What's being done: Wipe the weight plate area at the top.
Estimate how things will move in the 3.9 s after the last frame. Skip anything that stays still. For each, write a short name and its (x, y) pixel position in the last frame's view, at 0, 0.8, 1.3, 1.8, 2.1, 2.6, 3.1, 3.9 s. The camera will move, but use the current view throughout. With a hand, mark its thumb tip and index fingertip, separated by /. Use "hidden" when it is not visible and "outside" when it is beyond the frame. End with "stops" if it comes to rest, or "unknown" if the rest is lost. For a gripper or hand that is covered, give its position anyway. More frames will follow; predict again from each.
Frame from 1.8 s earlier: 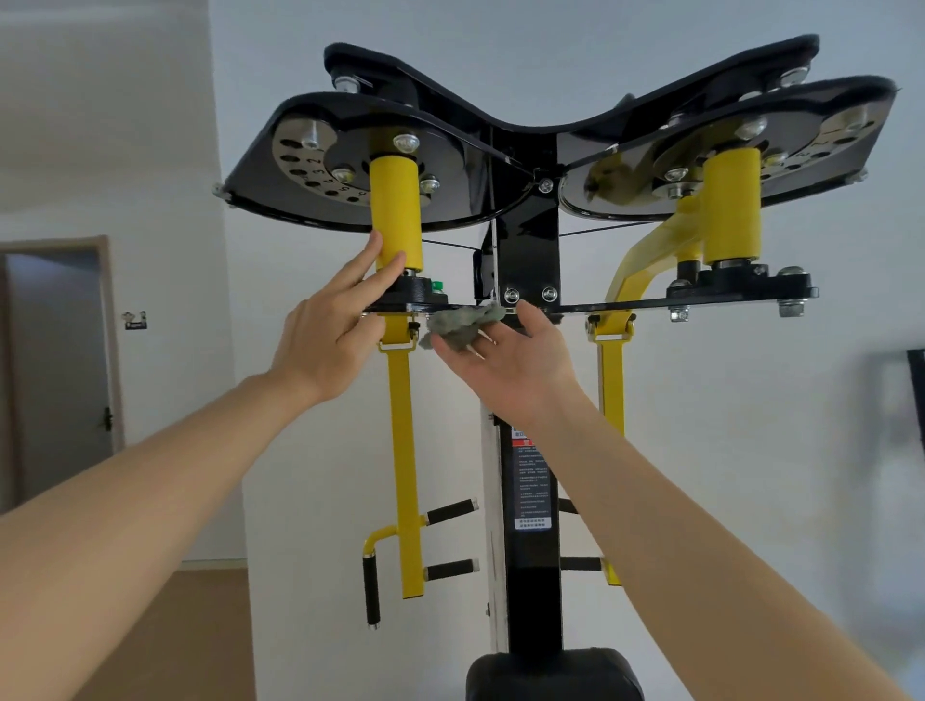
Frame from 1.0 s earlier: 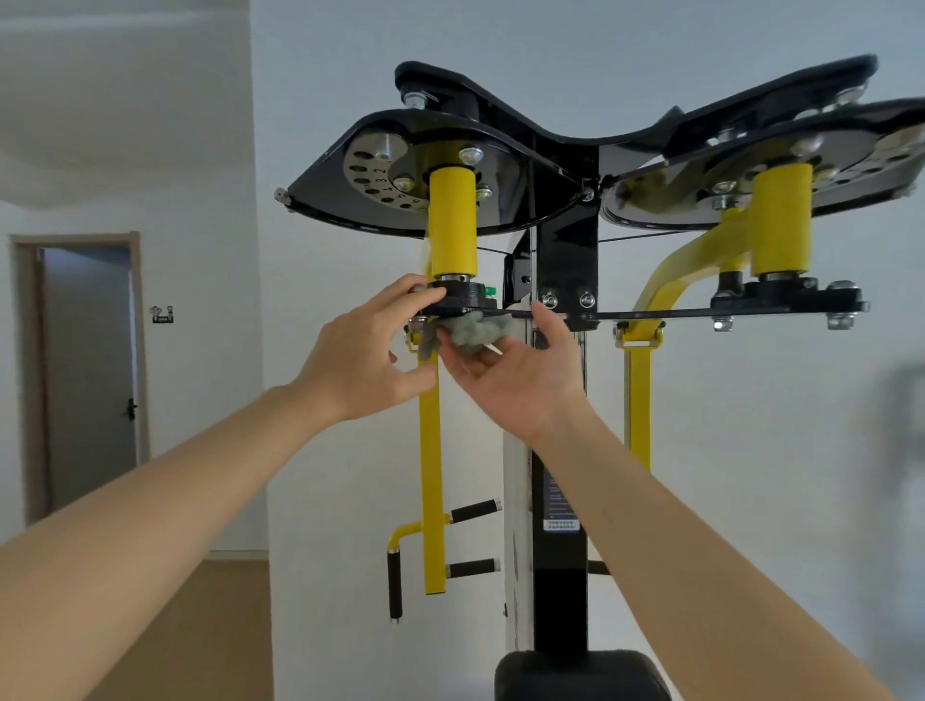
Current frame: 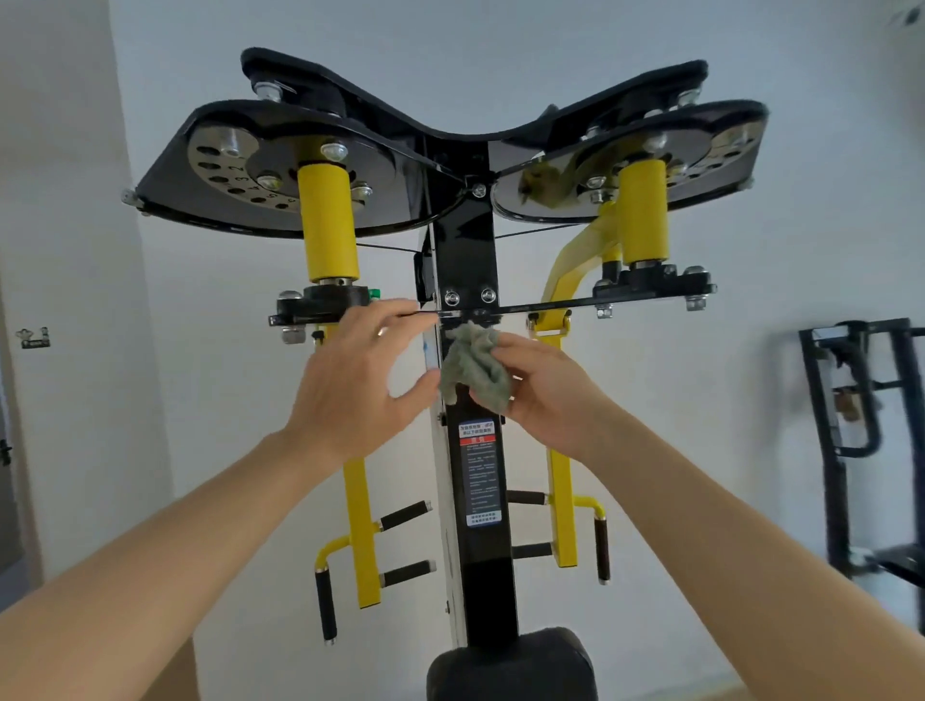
gray-green cleaning cloth: (476, 366) (569, 343) (578, 320) (606, 309) (651, 323) (659, 314) (633, 228) (655, 208)
left hand: (435, 367)/(430, 315) (575, 342)/(558, 338) (568, 317)/(564, 316) (607, 303)/(603, 300) (647, 319)/(642, 315) (648, 305)/(640, 306) (641, 220)/(633, 207) (668, 215)/(670, 189)
right hand: (491, 351)/(468, 343) (656, 315)/(650, 260) (661, 339)/(654, 262) (686, 336)/(658, 259) (701, 341)/(662, 262) (684, 338)/(662, 263) (680, 324)/(664, 260) (688, 325)/(662, 259)

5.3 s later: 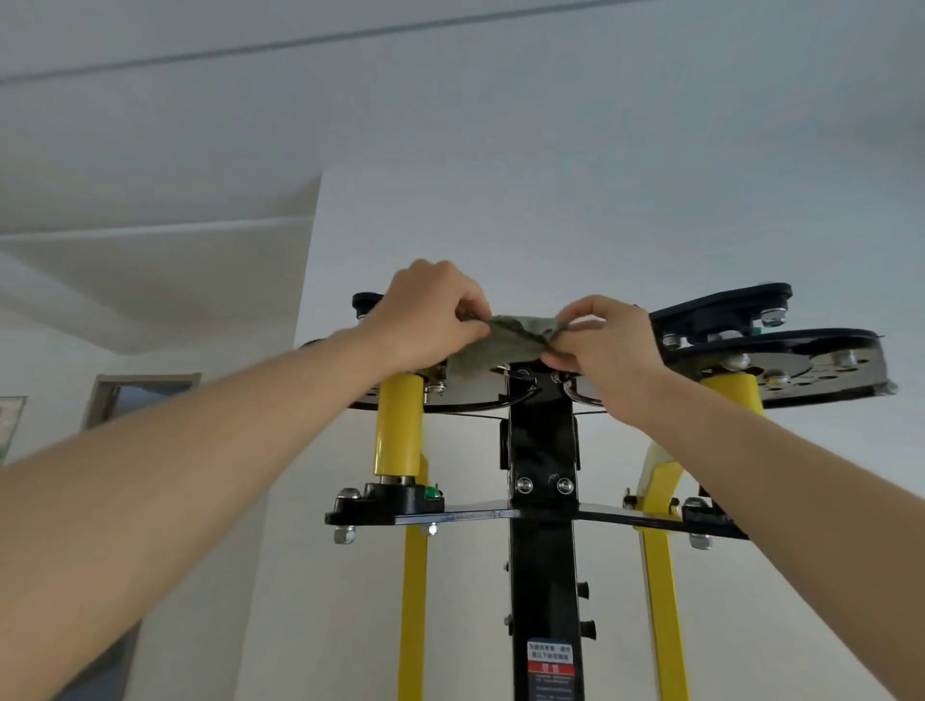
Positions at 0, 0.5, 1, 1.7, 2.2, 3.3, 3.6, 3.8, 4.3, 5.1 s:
gray-green cleaning cloth: (506, 343) (471, 352) (549, 368) (720, 330) (848, 328) (641, 313) (612, 393) (605, 438) (629, 404) (635, 402)
left hand: (489, 325)/(491, 317) (448, 334)/(455, 335) (525, 370)/(530, 358) (686, 326)/(698, 326) (826, 312)/(813, 324) (630, 307)/(627, 291) (601, 385)/(595, 376) (598, 419)/(589, 422) (617, 397)/(619, 400) (579, 391)/(620, 397)
right hand: (547, 345)/(554, 329) (512, 363)/(496, 355) (594, 360)/(576, 360) (802, 313)/(776, 310) (920, 326)/(890, 329) (656, 309)/(641, 299) (658, 333)/(633, 332) (680, 355)/(656, 352) (706, 352)/(664, 345) (694, 354)/(657, 346)

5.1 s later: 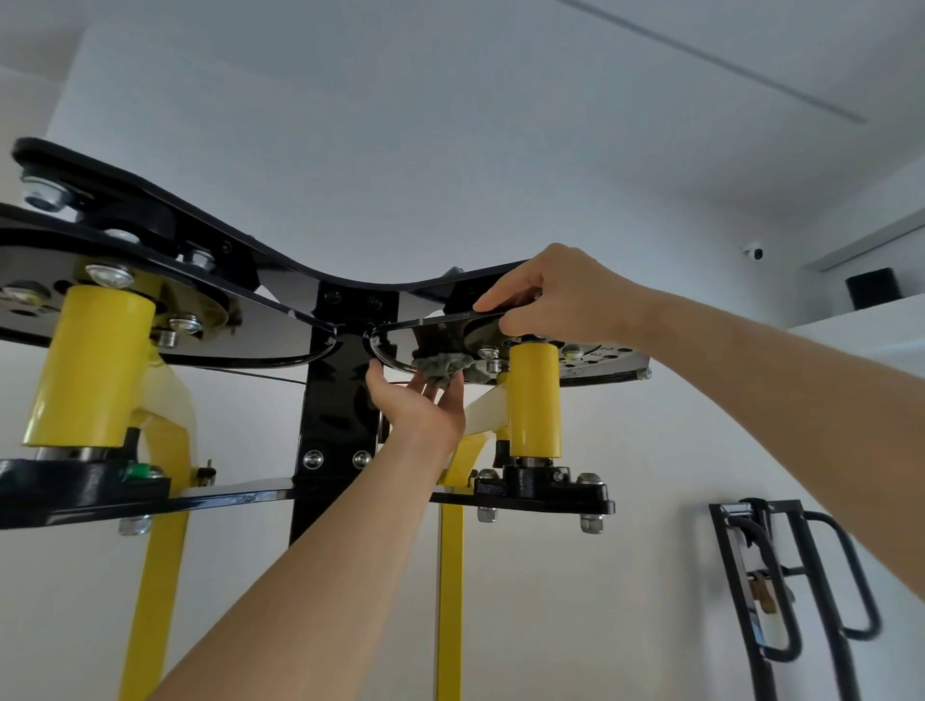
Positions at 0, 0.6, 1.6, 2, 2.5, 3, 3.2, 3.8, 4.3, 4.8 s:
gray-green cleaning cloth: (445, 367) (443, 367) (455, 378) (453, 376) (398, 333) (430, 343) (468, 345) (435, 259) (503, 216) (530, 247)
left hand: (387, 351)/(430, 360) (357, 344)/(426, 351) (375, 357)/(449, 355) (373, 357)/(447, 355) (302, 323)/(391, 320) (363, 318)/(416, 312) (446, 307)/(461, 314) (436, 260)/(444, 241) (474, 208)/(457, 208) (505, 248)/(513, 239)
right hand: (507, 314)/(472, 302) (507, 313)/(473, 300) (508, 315)/(473, 300) (505, 317)/(472, 300) (502, 324)/(466, 311) (501, 341)/(474, 315) (491, 344)/(468, 315) (463, 262)/(469, 252) (551, 215)/(562, 208) (564, 227)/(560, 239)

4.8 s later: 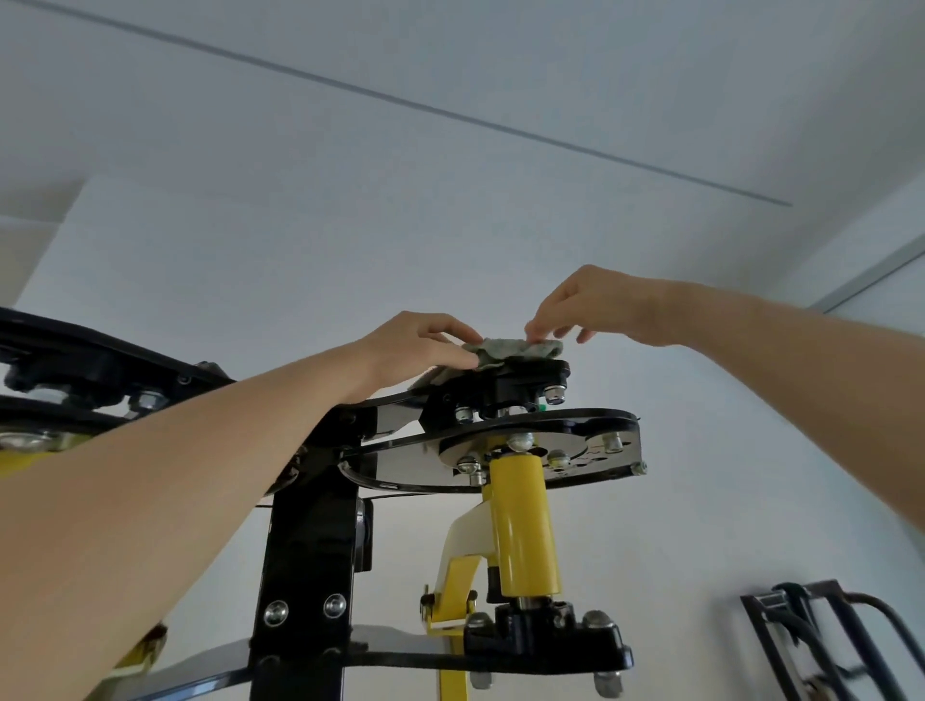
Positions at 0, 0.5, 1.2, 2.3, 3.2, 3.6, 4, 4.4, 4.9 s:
gray-green cleaning cloth: (500, 353) (475, 365) (355, 396) (133, 332) (299, 397) (395, 391) (489, 357) (559, 358) (599, 394)
left hand: (474, 357)/(482, 346) (462, 380)/(459, 358) (325, 411)/(327, 395) (98, 334)/(84, 321) (262, 397)/(279, 384) (361, 404)/(369, 395) (485, 351)/(456, 370) (540, 369)/(524, 357) (569, 379)/(571, 396)
right hand: (531, 331)/(529, 343) (489, 374)/(475, 352) (379, 413)/(363, 385) (161, 365)/(156, 330) (336, 415)/(333, 398) (421, 391)/(420, 384) (524, 358)/(519, 353) (593, 378)/(588, 365) (642, 395)/(620, 368)

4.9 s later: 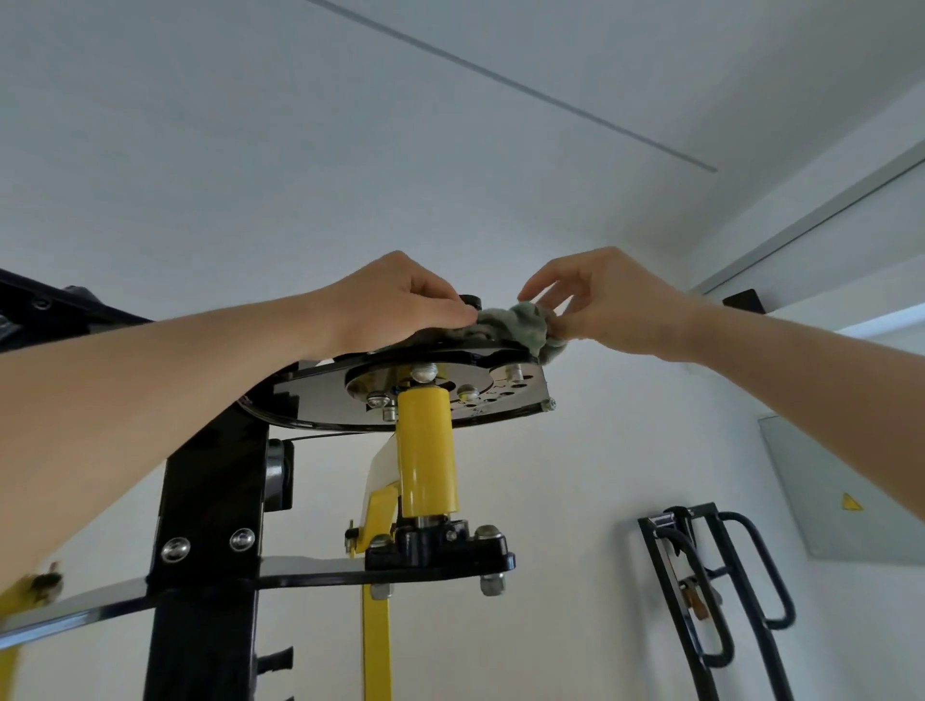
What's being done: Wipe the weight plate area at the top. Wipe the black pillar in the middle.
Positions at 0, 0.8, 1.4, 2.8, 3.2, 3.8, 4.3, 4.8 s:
gray-green cleaning cloth: (503, 328) (402, 347) (417, 494) outside outside (196, 689) (199, 669) outside
left hand: (472, 311)/(475, 328) (367, 364)/(367, 354) (394, 503)/(395, 495) outside outside (124, 618)/(129, 634) (190, 636)/(163, 593) outside/(139, 684)
right hand: (544, 330)/(525, 304) (405, 352)/(371, 334) (435, 487)/(416, 471) outside outside (274, 602)/(282, 596) (217, 640)/(250, 585) outside/(259, 648)

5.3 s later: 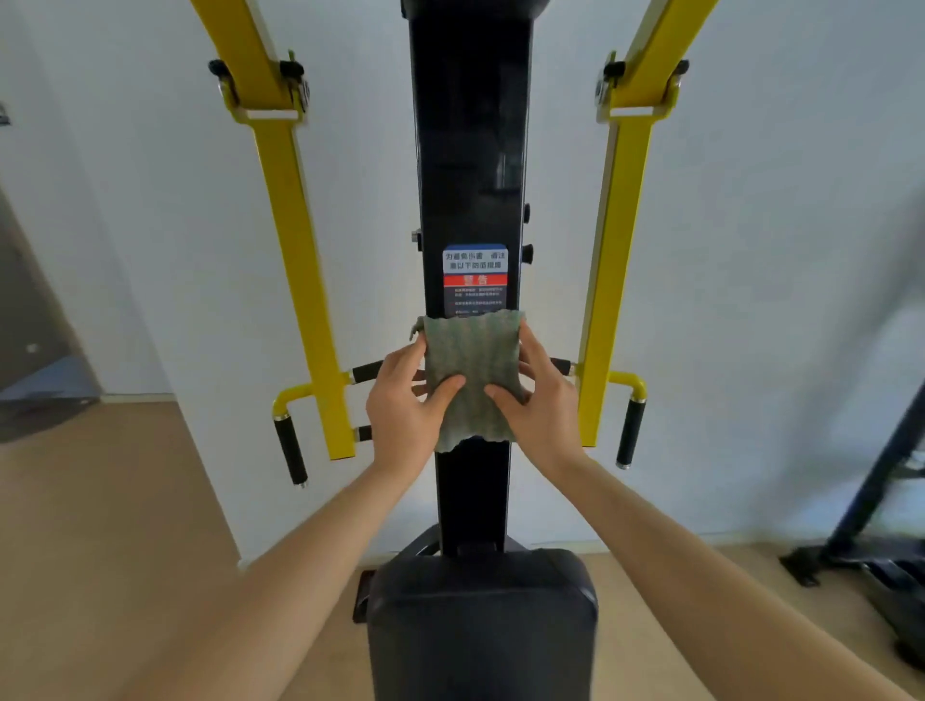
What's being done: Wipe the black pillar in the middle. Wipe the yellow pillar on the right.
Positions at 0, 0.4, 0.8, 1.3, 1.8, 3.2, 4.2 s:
gray-green cleaning cloth: (471, 376) (471, 475) (471, 497) (475, 405) (474, 268) hidden outside
left hand: (462, 374)/(429, 334) (461, 468)/(437, 441) (462, 488)/(445, 472) (452, 385)/(440, 367) (449, 229)/(430, 214) outside unknown
right hand: (491, 382)/(526, 322) (486, 474)/(506, 426) (489, 494)/(497, 469) (506, 371)/(509, 373) (511, 212)/(511, 214) unknown

